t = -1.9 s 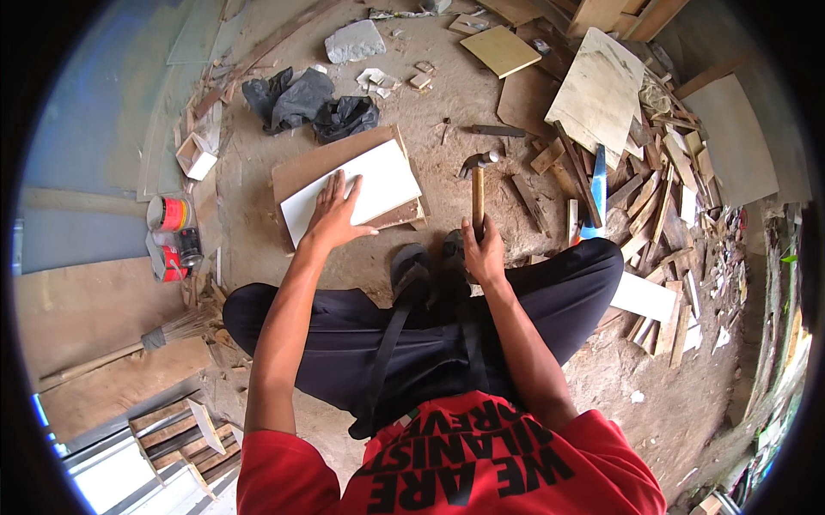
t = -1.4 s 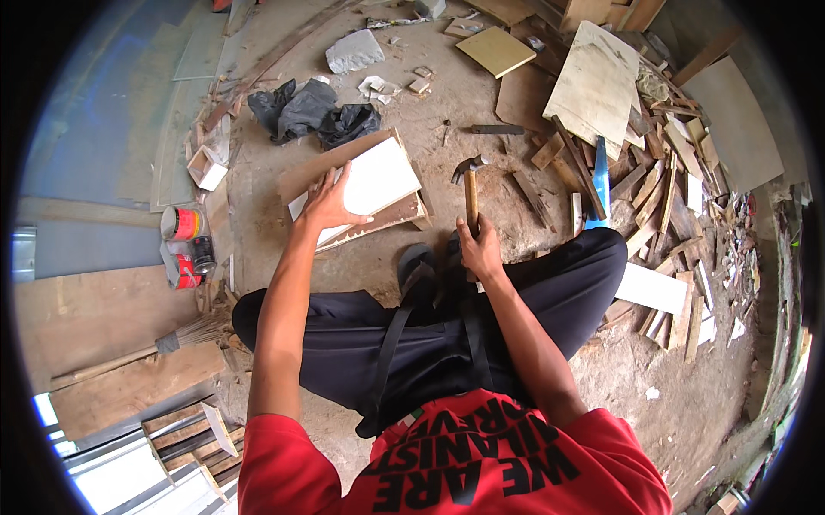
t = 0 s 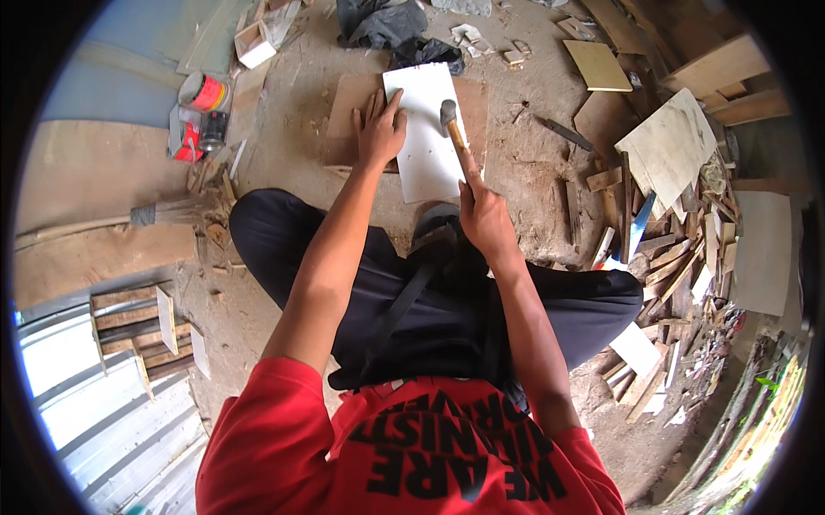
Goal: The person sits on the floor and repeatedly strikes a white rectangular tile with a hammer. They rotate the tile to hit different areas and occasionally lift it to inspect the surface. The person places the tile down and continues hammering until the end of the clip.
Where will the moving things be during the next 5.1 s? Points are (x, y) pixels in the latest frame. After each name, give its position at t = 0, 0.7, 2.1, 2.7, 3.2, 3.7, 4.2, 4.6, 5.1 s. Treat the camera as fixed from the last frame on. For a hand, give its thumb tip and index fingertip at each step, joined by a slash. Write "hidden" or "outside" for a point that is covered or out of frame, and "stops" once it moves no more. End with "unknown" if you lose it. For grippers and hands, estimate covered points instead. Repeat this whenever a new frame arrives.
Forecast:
claw hammer with wooden handle: (459, 144) (450, 172) (411, 134) (410, 139) (403, 106) (401, 104) (419, 105) (421, 123) (448, 133)
right hand: (467, 193)/(473, 153) (458, 218)/(464, 178) (428, 186)/(424, 145) (422, 191)/(423, 151) (415, 157)/(419, 113) (411, 155)/(416, 114) (427, 159)/(434, 121) (430, 168)/(436, 128) (457, 183)/(463, 143)

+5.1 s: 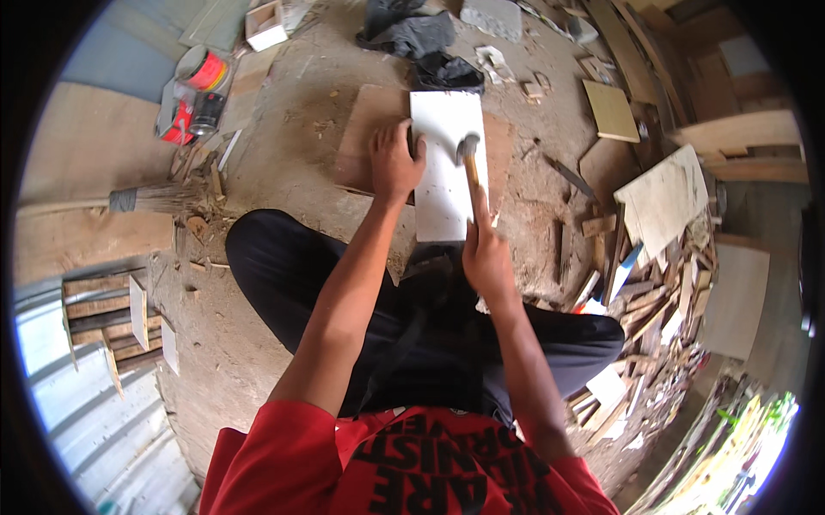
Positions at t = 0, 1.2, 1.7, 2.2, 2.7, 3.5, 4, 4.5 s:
claw hammer with wooden handle: (472, 173) (482, 134) (531, 241) (523, 238) (520, 237) (516, 237) (526, 227) (533, 240)
short white rectangular board: (449, 166) (444, 164) (451, 163) (440, 161) (456, 165) (436, 160) (438, 152) (432, 140)
left hand: (421, 138)/(410, 122) (413, 136)/(408, 121) (450, 157)/(428, 125) (455, 143)/(449, 115) (502, 144)/(488, 105) (502, 136)/(494, 105) (511, 157)/(512, 136) (502, 143)/(510, 121)
right hand: (471, 225)/(485, 186) (477, 177)/(495, 139) (518, 250)/(522, 258) (502, 246)/(511, 250) (498, 246)/(510, 249) (490, 247)/(503, 250) (507, 238)/(517, 243) (602, 259)/(611, 264)

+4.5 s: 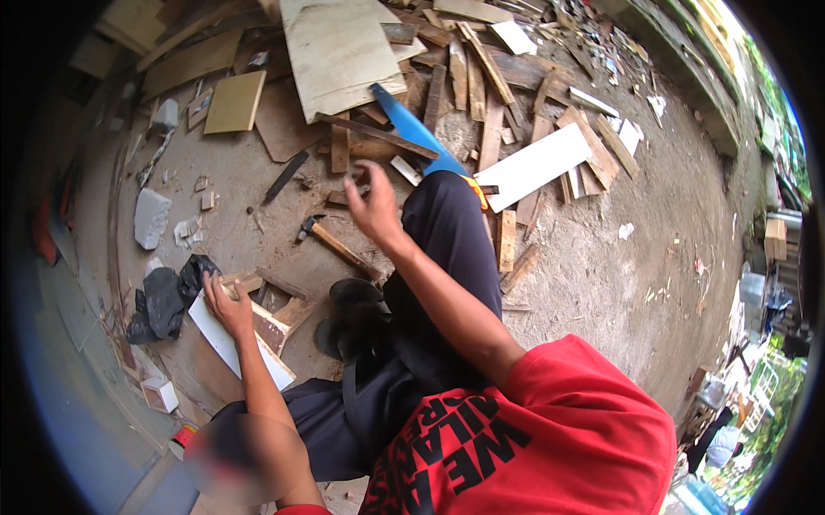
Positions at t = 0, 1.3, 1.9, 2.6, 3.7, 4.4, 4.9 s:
short white rectangular board: (235, 337) (241, 356) (241, 356) (240, 345) (257, 318) (212, 315) (250, 386)
long white rectangular board: (534, 167) (542, 67) (223, 340) (258, 344) (264, 311) (254, 321) (239, 393)
left hand: (235, 280)/(216, 270) (265, 263)/(262, 247) (212, 350)/(218, 316) (215, 345)/(214, 342) (276, 328)/(275, 316) (265, 334)/(271, 313) (261, 361)/(263, 330)
right hand: (353, 184)/(365, 165) (531, 114)/(545, 109) (299, 326)/(264, 309) (299, 348)/(299, 324) (300, 309)/(301, 277) (310, 331)/(307, 297) (326, 406)/(291, 391)

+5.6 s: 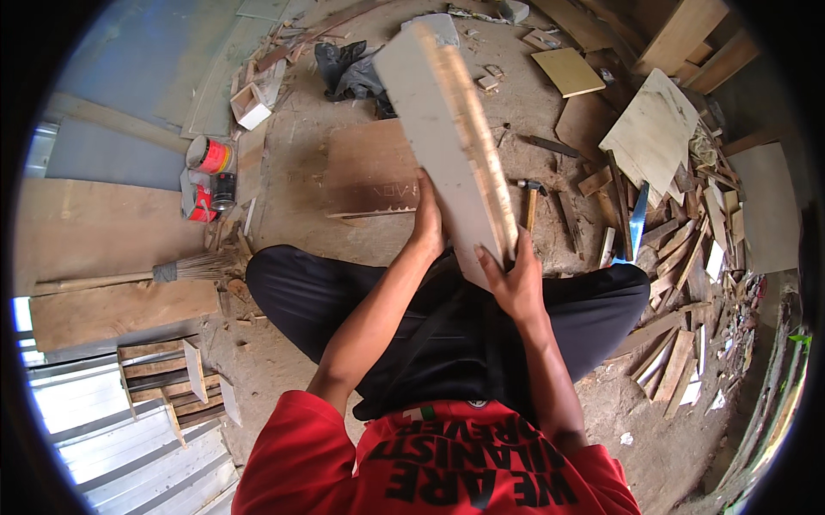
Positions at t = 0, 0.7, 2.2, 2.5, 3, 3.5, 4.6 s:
short white rectangular board: (441, 154) (559, 154) (684, 336) stops
long white rectangular board: (470, 144) (580, 153) (585, 158) stops
short tan wooden slat: hidden hidden hidden hidden hidden (638, 374) (594, 351)
left hand: (418, 170)/(453, 172) (453, 193)/(443, 170) (731, 186)/(729, 190) (780, 258)/(769, 234) (725, 325)/(727, 298) (702, 327)/(704, 309) (651, 316)/(647, 312)
right hand: (483, 250)/(505, 223) (583, 179)/(589, 190) (754, 367)/(753, 350) (740, 368)/(741, 352) (758, 396)/(754, 382) (699, 362)/(700, 365) (599, 349)/(608, 349)

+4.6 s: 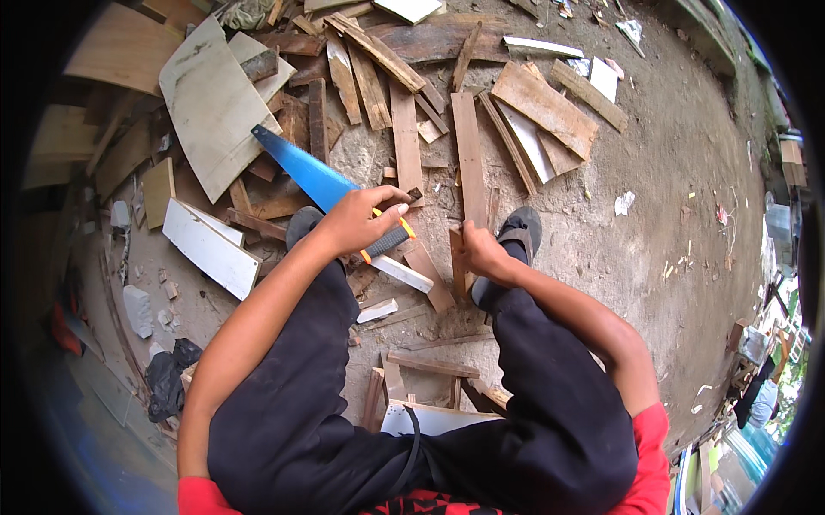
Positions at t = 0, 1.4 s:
long brown wooden plank: (469, 161) (284, 187)
short tan wooden slat: (458, 264) (342, 56)
left hand: (405, 209)/(405, 202) (265, 181)/(271, 184)
right hand: (461, 250)/(469, 233) (384, 176)/(390, 164)

